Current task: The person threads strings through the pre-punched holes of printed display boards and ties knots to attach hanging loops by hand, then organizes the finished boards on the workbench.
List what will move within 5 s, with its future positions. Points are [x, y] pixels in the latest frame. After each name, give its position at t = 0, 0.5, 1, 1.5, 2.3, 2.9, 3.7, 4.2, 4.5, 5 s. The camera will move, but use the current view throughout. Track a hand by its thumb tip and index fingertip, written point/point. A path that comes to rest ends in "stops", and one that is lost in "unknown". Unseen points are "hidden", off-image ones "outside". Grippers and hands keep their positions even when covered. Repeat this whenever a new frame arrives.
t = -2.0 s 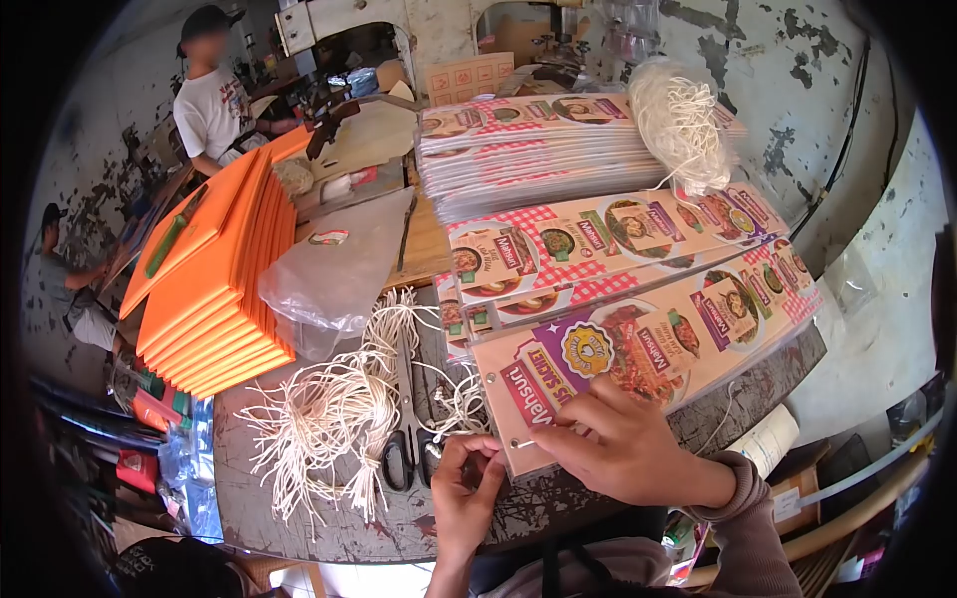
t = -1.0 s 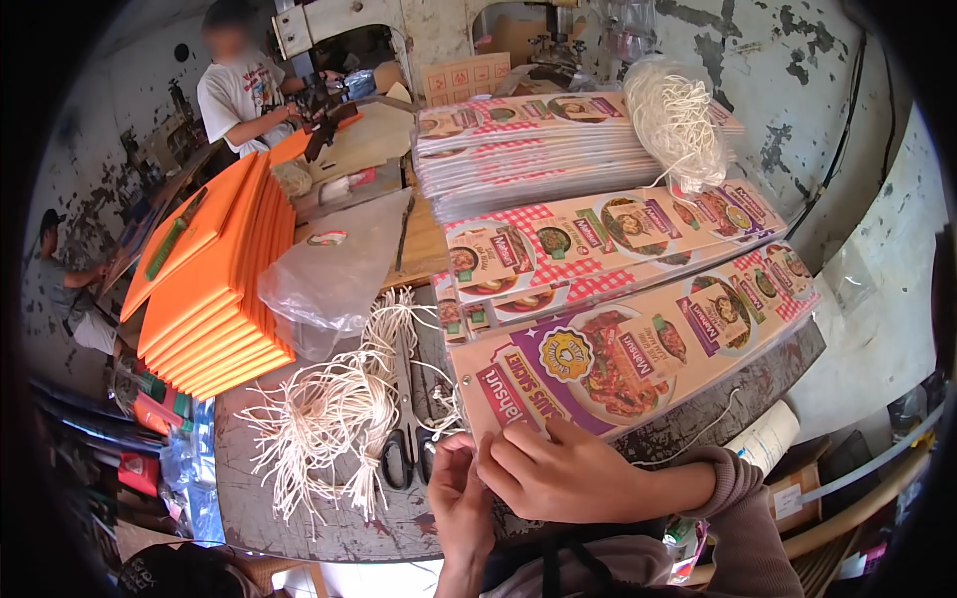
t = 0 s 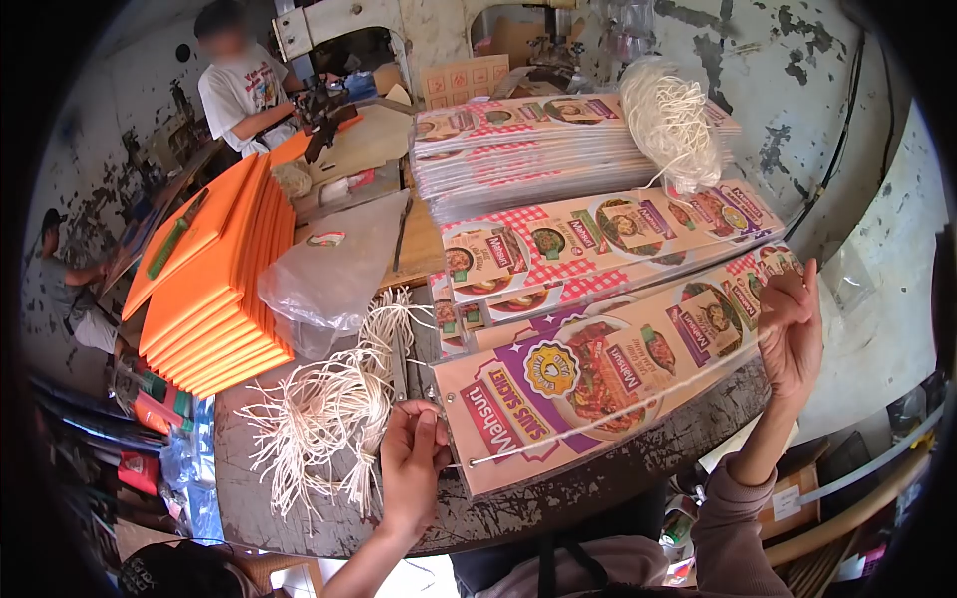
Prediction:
printed Mahsuri display board: [636, 359] [640, 337] [635, 346] [634, 348] [633, 347] [630, 348] [631, 364] [631, 356] [631, 359] [645, 358]
white string: [628, 408] [525, 432] [494, 459] [498, 457] [499, 457] [498, 468] [457, 409] [452, 400] [445, 428] [459, 458]
left hand: [428, 411]/[436, 414] [439, 395]/[438, 381] [444, 392]/[454, 380] [444, 392]/[458, 383] [443, 390]/[457, 380] [431, 380]/[438, 380] [371, 456]/[403, 417] [360, 487]/[352, 402] [348, 495]/[354, 399] [501, 503]/[374, 432]
right hand: [813, 263]/[805, 294] [521, 350]/[523, 341] [469, 381]/[467, 368] [474, 384]/[462, 370] [469, 384]/[459, 374] [461, 382]/[455, 361] [437, 463]/[430, 444] [432, 463]/[434, 442] [427, 471]/[431, 448] [449, 447]/[456, 431]

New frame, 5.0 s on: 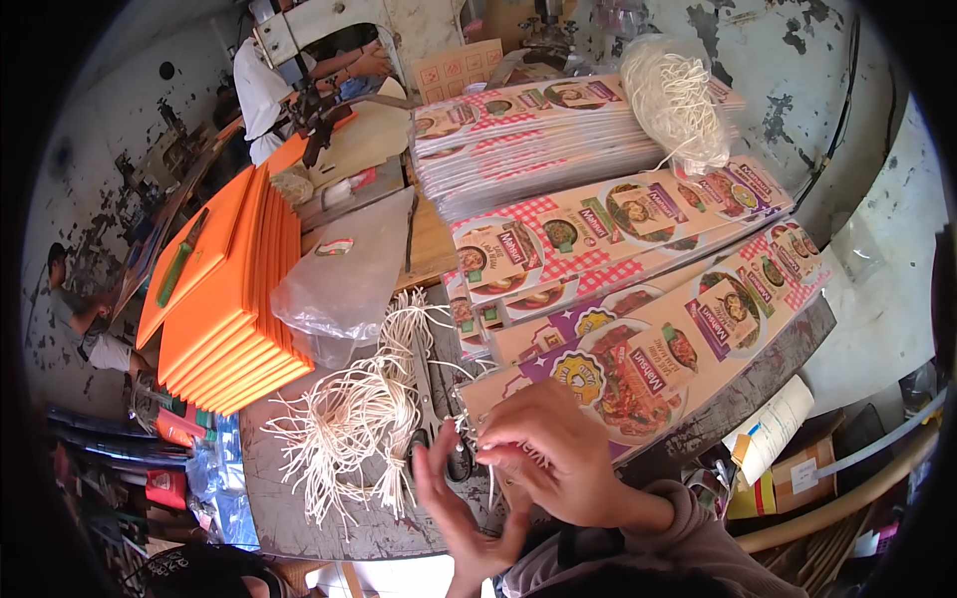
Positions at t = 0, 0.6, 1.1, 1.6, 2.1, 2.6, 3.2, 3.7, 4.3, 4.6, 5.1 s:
printed Mahsuri display board: [664, 351] [668, 338] [668, 338] [671, 350] [667, 345] [661, 338] [663, 333] [696, 335] [685, 317] [687, 314] [656, 323]
white string: [490, 466] [497, 427] [468, 446] [507, 467] [494, 450] [502, 425] [513, 454] [490, 437] [531, 354] stops
left hand: [531, 501]/[405, 445] [547, 449]/[450, 400] [451, 519]/[492, 506] [487, 489]/[508, 468] [488, 450]/[480, 433] [498, 442]/[490, 424] [507, 461]/[490, 439] [488, 477]/[469, 452] [579, 442]/[504, 384] [533, 434]/[475, 391] [523, 408]/[513, 387]
right hand: [480, 457]/[487, 442] [422, 591]/[412, 579] [513, 560]/[506, 559] [520, 460]/[518, 448] [492, 456]/[500, 435] [509, 430]/[504, 424] [520, 440]/[505, 411] [547, 444]/[522, 431] [662, 425]/[668, 369] [796, 309]/[787, 270] [813, 224]/[793, 245]

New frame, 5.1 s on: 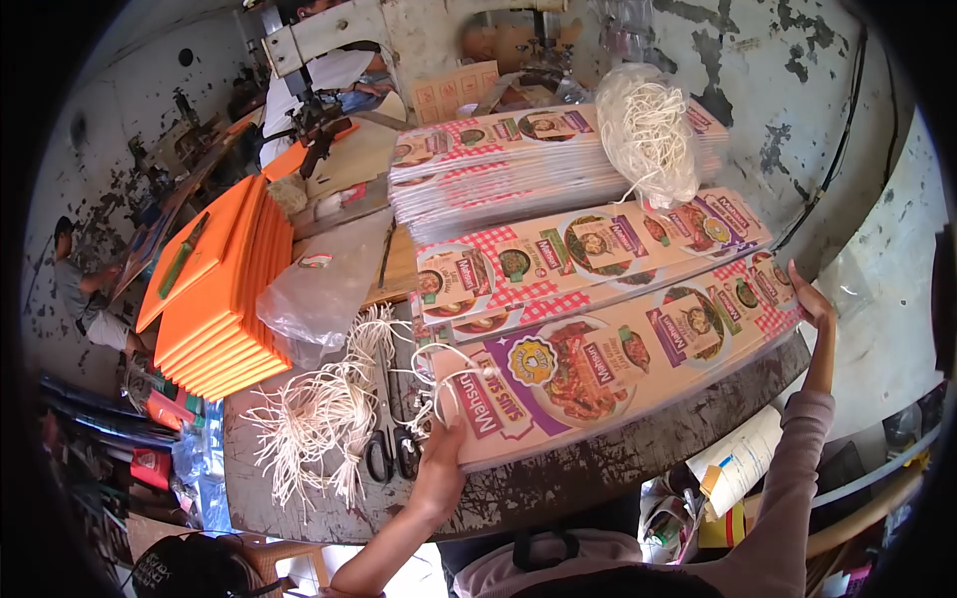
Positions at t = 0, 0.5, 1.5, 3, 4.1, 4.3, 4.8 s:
left hand: [457, 421]/[457, 402] [440, 447]/[424, 407] [468, 462]/[459, 435] [477, 469]/[456, 439] [476, 463]/[457, 439] [476, 460]/[457, 438] [484, 488]/[472, 438]
right hand: [792, 260]/[771, 280] [807, 307]/[802, 303] [546, 456]/[551, 407] [546, 449]/[534, 429] [535, 457]/[531, 422] [530, 459]/[524, 421] [535, 442]/[524, 438]

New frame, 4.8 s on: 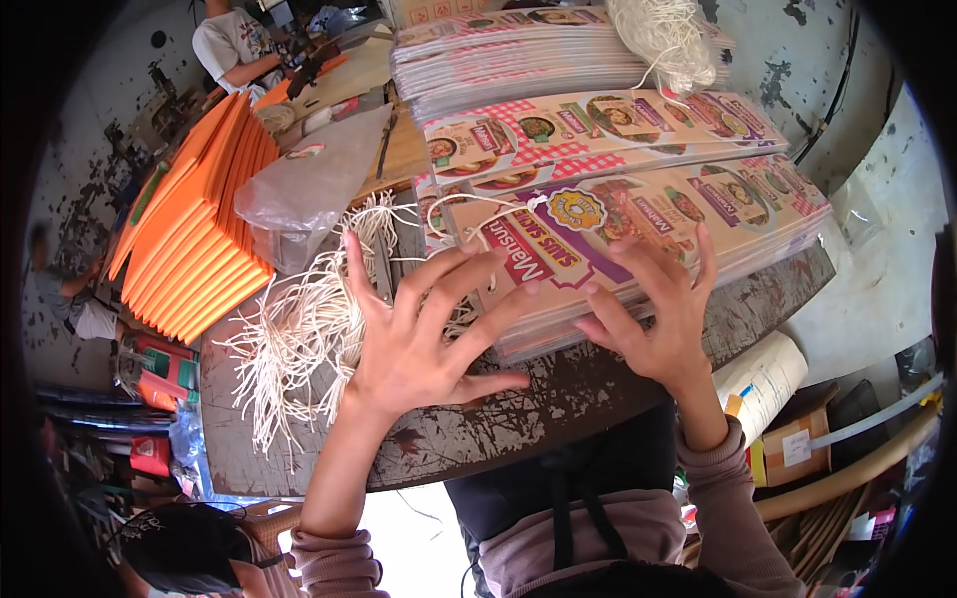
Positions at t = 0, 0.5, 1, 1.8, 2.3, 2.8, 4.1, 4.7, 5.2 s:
printed Mahsuri display board: [607, 123] [607, 123] [607, 123] [608, 123] [613, 121] [618, 80] [662, 224] [661, 243] [667, 228]
left hand: [530, 381]/[517, 291] [496, 335]/[527, 318] [502, 339]/[517, 308] [512, 361]/[516, 316] [413, 196]/[424, 150] [411, 92]/[394, 61] [467, 255]/[468, 251] [465, 269]/[445, 267] [361, 299]/[357, 298]
right hand: [593, 307]/[585, 292] [580, 337]/[584, 287] [572, 323]/[583, 257] [574, 168]/[566, 122] [572, 158]/[582, 123] [597, 85]/[593, 61] [836, 172]/[821, 156] [816, 181]/[814, 200] [830, 183]/[832, 183]

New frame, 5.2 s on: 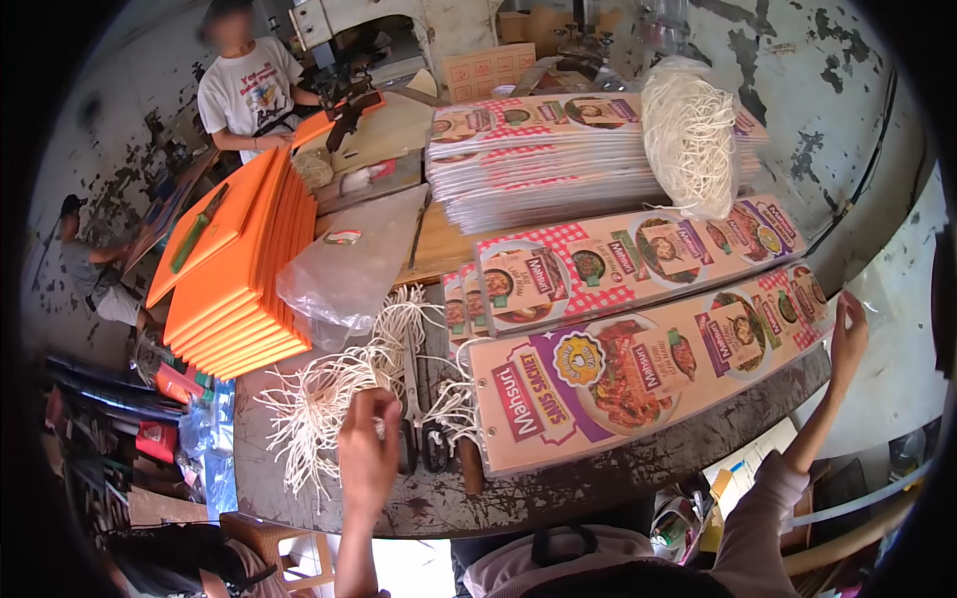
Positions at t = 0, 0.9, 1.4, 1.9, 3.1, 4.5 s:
white string: hidden [402, 485] [414, 484] [501, 504] [597, 320] [601, 320]
left hand: [392, 407]/[389, 404] [392, 486]/[384, 481] [409, 489]/[422, 472] [395, 474]/[406, 461] [481, 443]/[465, 420] [473, 434]/[489, 427]
right hand: [838, 300]/[842, 296] [429, 528]/[407, 500] [439, 518]/[423, 494] [651, 515]/[640, 514] [520, 444]/[501, 421] [516, 449]/[491, 426]

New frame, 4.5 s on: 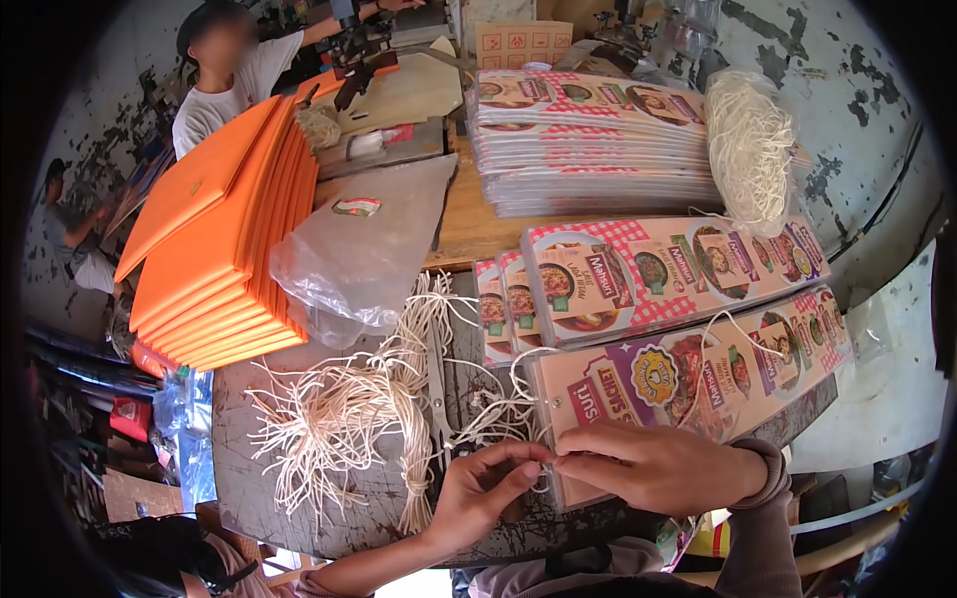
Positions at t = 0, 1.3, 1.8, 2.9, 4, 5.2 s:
printed Mahsuri display board: [718, 377] [704, 378] [696, 385] [704, 368] [691, 380] [729, 389]
white string: [704, 344] [692, 370] [675, 364] [671, 402] [540, 452] [552, 462]
left hand: [536, 466]/[548, 455] [520, 457]/[520, 457] [504, 462]/[526, 455] [474, 421]/[483, 423] [500, 421]/[507, 402] [520, 532]/[505, 474]
right hand: [597, 486]/[571, 462] [570, 496]/[563, 473] [551, 494]/[549, 474] [865, 284]/[863, 306] [554, 427]/[551, 403] [565, 540]/[553, 504]

